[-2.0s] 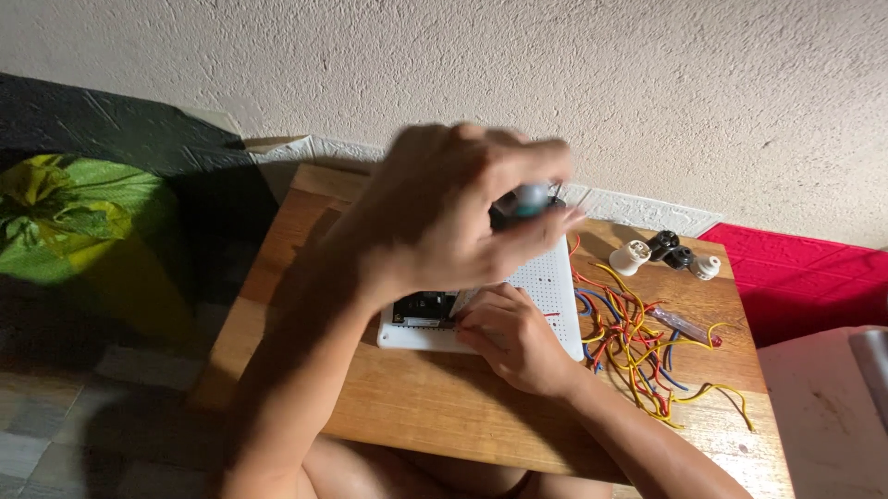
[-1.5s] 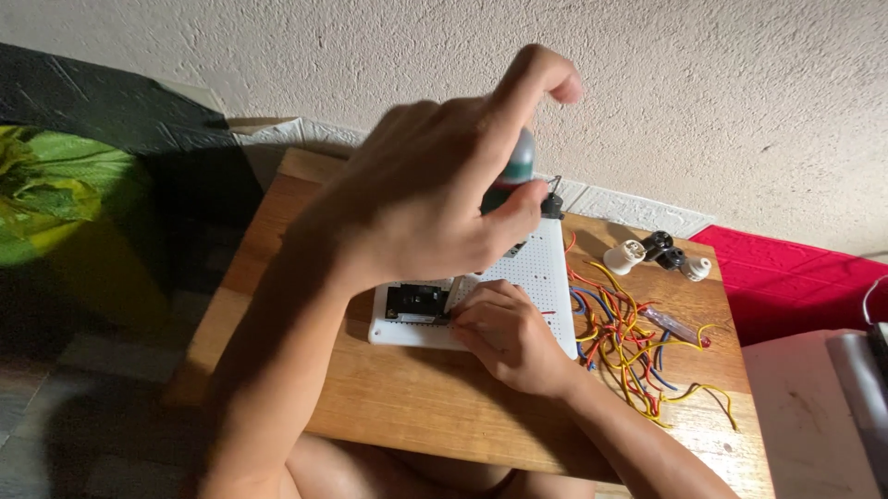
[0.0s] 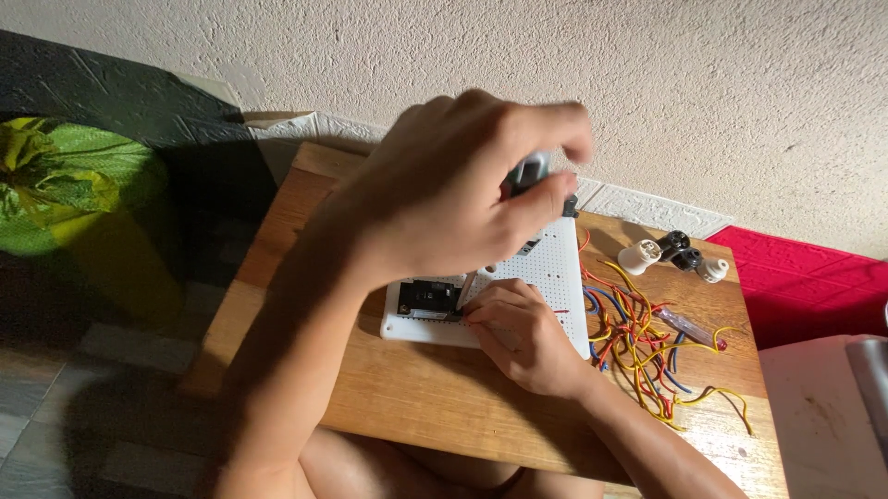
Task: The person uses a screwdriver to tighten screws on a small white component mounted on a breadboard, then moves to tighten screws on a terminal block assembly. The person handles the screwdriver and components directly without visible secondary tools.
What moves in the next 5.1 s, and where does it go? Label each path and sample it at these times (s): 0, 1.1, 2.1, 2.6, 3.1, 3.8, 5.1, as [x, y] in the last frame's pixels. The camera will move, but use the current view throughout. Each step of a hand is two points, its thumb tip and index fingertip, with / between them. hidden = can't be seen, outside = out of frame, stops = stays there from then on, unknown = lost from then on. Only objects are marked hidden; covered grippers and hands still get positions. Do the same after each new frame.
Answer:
teal and grey screwdriver with red stripe: [516, 186] [520, 181] [512, 173] [533, 205] [535, 222] [524, 197] [527, 205]
left hand: [571, 185]/[567, 177] [569, 191]/[549, 149] [598, 180]/[548, 131] [584, 195]/[578, 166] [578, 225]/[637, 182] [575, 183]/[577, 156] [580, 219]/[612, 186]

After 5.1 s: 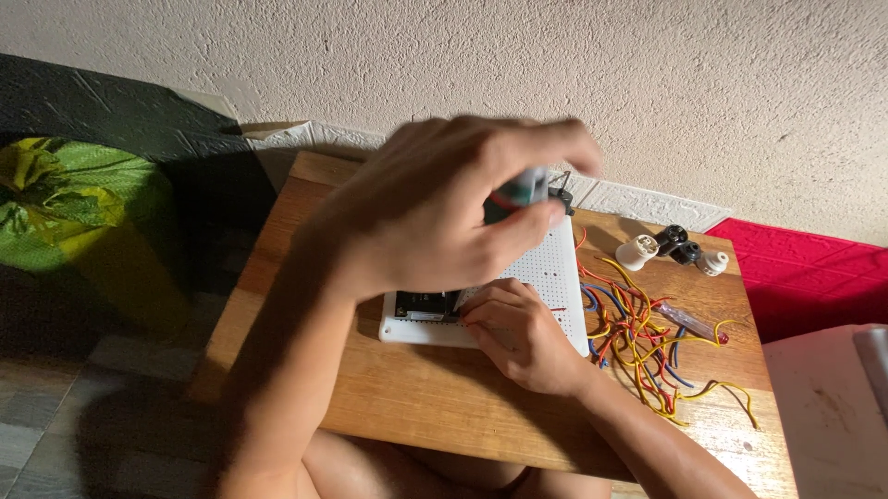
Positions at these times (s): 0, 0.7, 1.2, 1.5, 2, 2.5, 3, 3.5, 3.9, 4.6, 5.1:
teal and grey screwdriver with red stripe: [505, 204] [500, 186] [520, 193] [513, 183] [522, 212] [533, 203] [502, 193] [517, 214] [524, 205] [517, 213] [513, 188]
left hand: [556, 215]/[587, 182] [560, 187]/[548, 143] [562, 211]/[614, 145] [575, 165]/[517, 133] [564, 237]/[625, 171] [577, 209]/[592, 177] [558, 198]/[528, 152] [557, 243]/[587, 200] [574, 193]/[531, 175] [565, 235]/[590, 194] [560, 199]/[540, 147]
right hand: [473, 324]/[463, 328] [474, 325]/[462, 328] [473, 323]/[468, 327] [474, 324]/[467, 328] [472, 324]/[467, 327] [473, 325]/[466, 326] [472, 326]/[465, 327] [473, 324]/[466, 328] [474, 322]/[464, 324] [473, 324]/[468, 325] [478, 325]/[463, 298]

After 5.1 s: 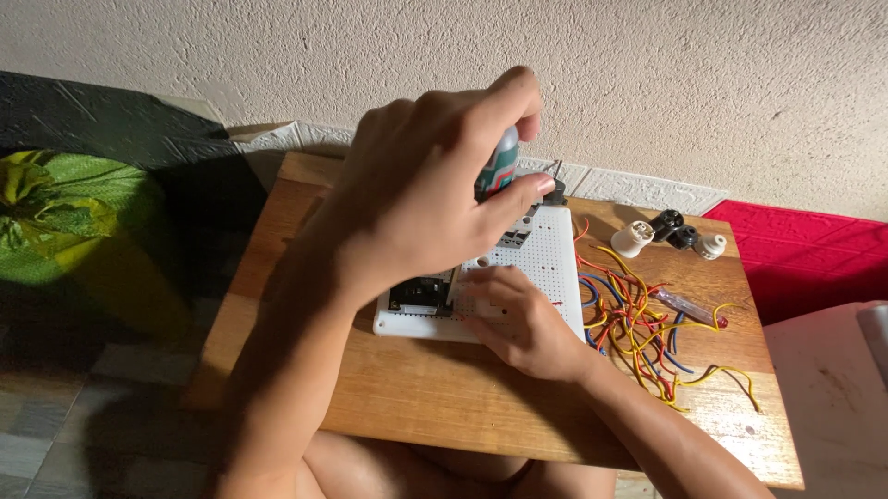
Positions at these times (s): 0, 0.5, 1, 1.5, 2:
left hand: [541, 190]/[516, 138] [537, 207]/[544, 157] [528, 210]/[522, 153] [520, 198]/[530, 180] [517, 223]/[545, 171]

